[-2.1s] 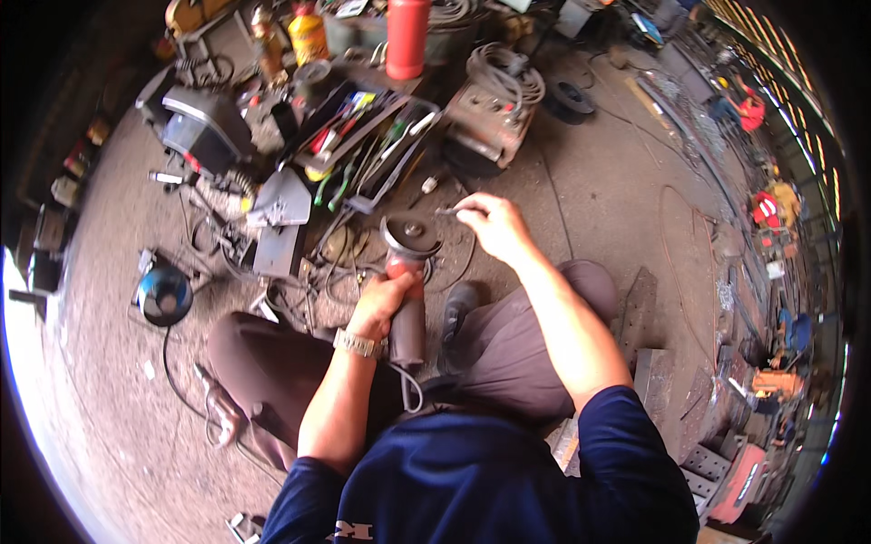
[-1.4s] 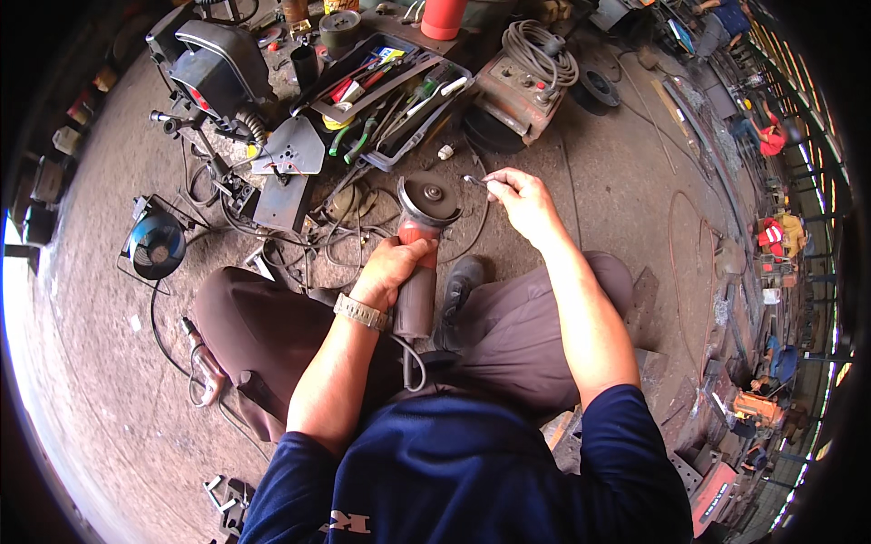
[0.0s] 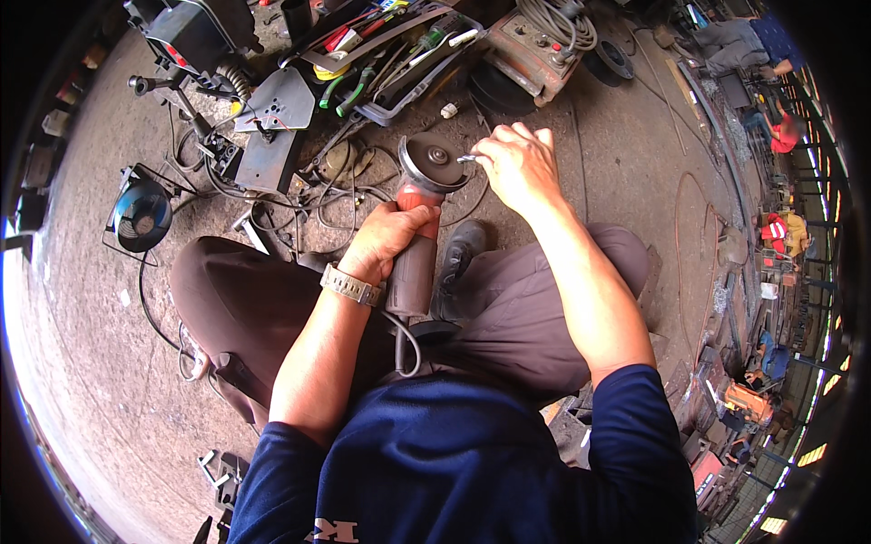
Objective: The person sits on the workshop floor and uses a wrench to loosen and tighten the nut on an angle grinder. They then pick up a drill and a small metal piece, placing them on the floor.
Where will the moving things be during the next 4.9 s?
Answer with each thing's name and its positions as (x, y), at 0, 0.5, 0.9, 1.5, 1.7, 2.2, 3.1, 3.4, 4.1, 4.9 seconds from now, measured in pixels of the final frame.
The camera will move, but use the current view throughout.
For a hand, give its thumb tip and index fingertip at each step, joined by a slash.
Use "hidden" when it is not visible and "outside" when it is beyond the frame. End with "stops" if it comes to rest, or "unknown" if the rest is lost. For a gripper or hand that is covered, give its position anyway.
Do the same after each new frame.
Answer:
small metal drill bit: (471, 158) (471, 158) (469, 158) (469, 161) (468, 162) (465, 164) (456, 167) (463, 162) (472, 152) (467, 156)

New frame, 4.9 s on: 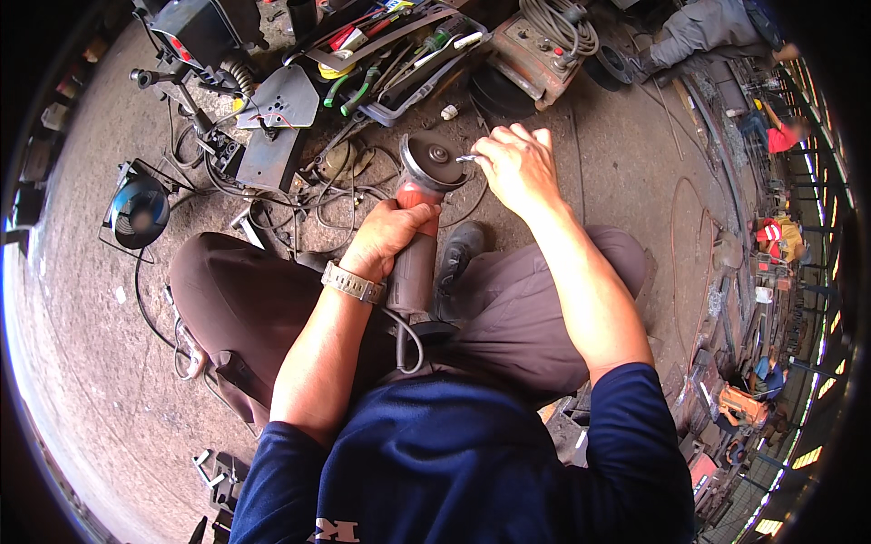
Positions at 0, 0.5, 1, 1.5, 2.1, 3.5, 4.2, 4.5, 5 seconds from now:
small metal drill bit: (470, 158) (467, 159) (464, 163) (462, 166) (460, 168) (510, 118) (554, 111) (556, 111) (561, 106)
right hand: (481, 159)/(482, 153) (480, 159)/(481, 154) (476, 162)/(479, 159) (476, 164)/(478, 161) (471, 168)/(476, 164) (517, 128)/(512, 123) (559, 111)/(553, 106) (564, 112)/(556, 105) (558, 112)/(560, 104)

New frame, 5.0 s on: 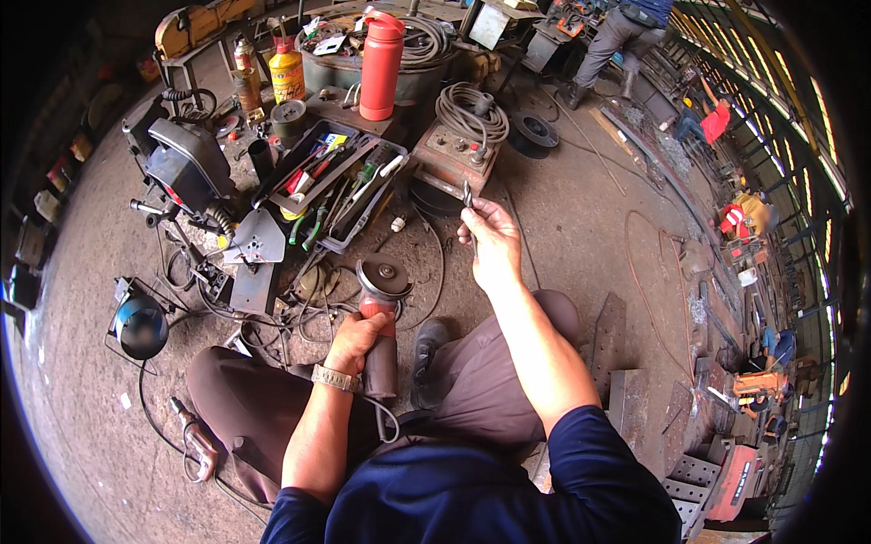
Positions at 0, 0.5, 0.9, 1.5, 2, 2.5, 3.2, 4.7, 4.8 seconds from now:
orange and grey angle grinder: (378, 318) (378, 318) (378, 318) (374, 309) (376, 290) (417, 293) (413, 291) (453, 240) (470, 234)
small metal drill bit: (470, 205) (469, 205) (469, 203) (452, 275) hidden hidden (338, 279) (304, 266) (315, 259)
left hand: (390, 313)/(386, 316) (391, 313)/(386, 316) (391, 313)/(387, 317) (390, 302)/(384, 304) (393, 294)/(362, 280) (380, 293)/(383, 284) (343, 281)/(346, 282) (312, 276)/(315, 278) (317, 271)/(318, 269)
right hand: (468, 211)/(470, 203) (464, 215)/(474, 203) (464, 215)/(475, 202) (452, 280)/(451, 276) (384, 295)/(375, 290) (409, 295)/(400, 290) (400, 297)/(395, 290) (450, 225)/(445, 226) (466, 215)/(457, 217)

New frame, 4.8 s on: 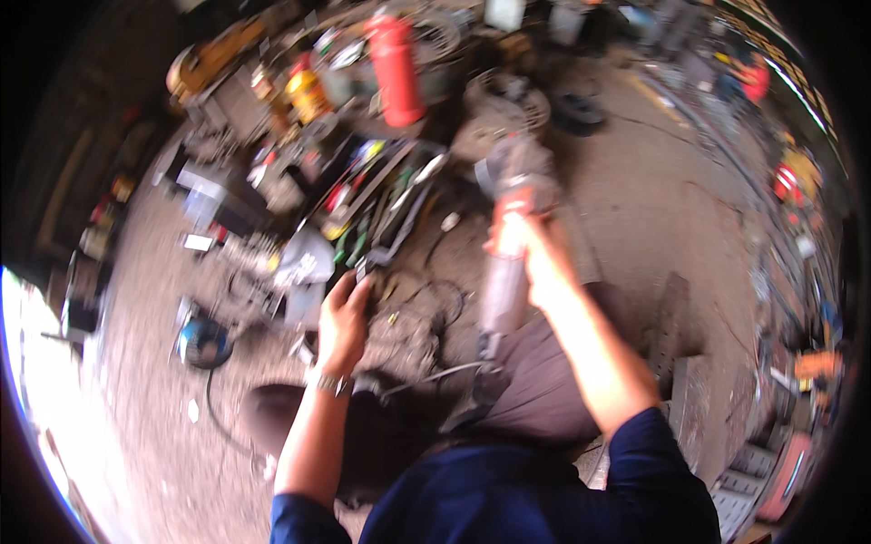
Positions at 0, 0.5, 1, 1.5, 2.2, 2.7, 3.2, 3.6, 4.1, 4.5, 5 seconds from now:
orange and grey angle grinder: (512, 234) (458, 292) (440, 306) (442, 309) (431, 313) stops
small metal drill bit: (361, 272) (372, 273) (374, 275) (372, 279) (376, 287) (372, 282) (379, 285) stops
left hand: (363, 285)/(366, 281) (374, 280)/(379, 275) (376, 281)/(381, 277) (375, 287)/(376, 282) (378, 295)/(377, 288) (377, 292)/(382, 289) (382, 292)/(387, 293) (373, 295)/(380, 288) stops
right hand: (504, 215)/(497, 216) (453, 284)/(446, 284) (432, 305)/(430, 303) (431, 310)/(431, 304) (420, 318)/(418, 310) stops

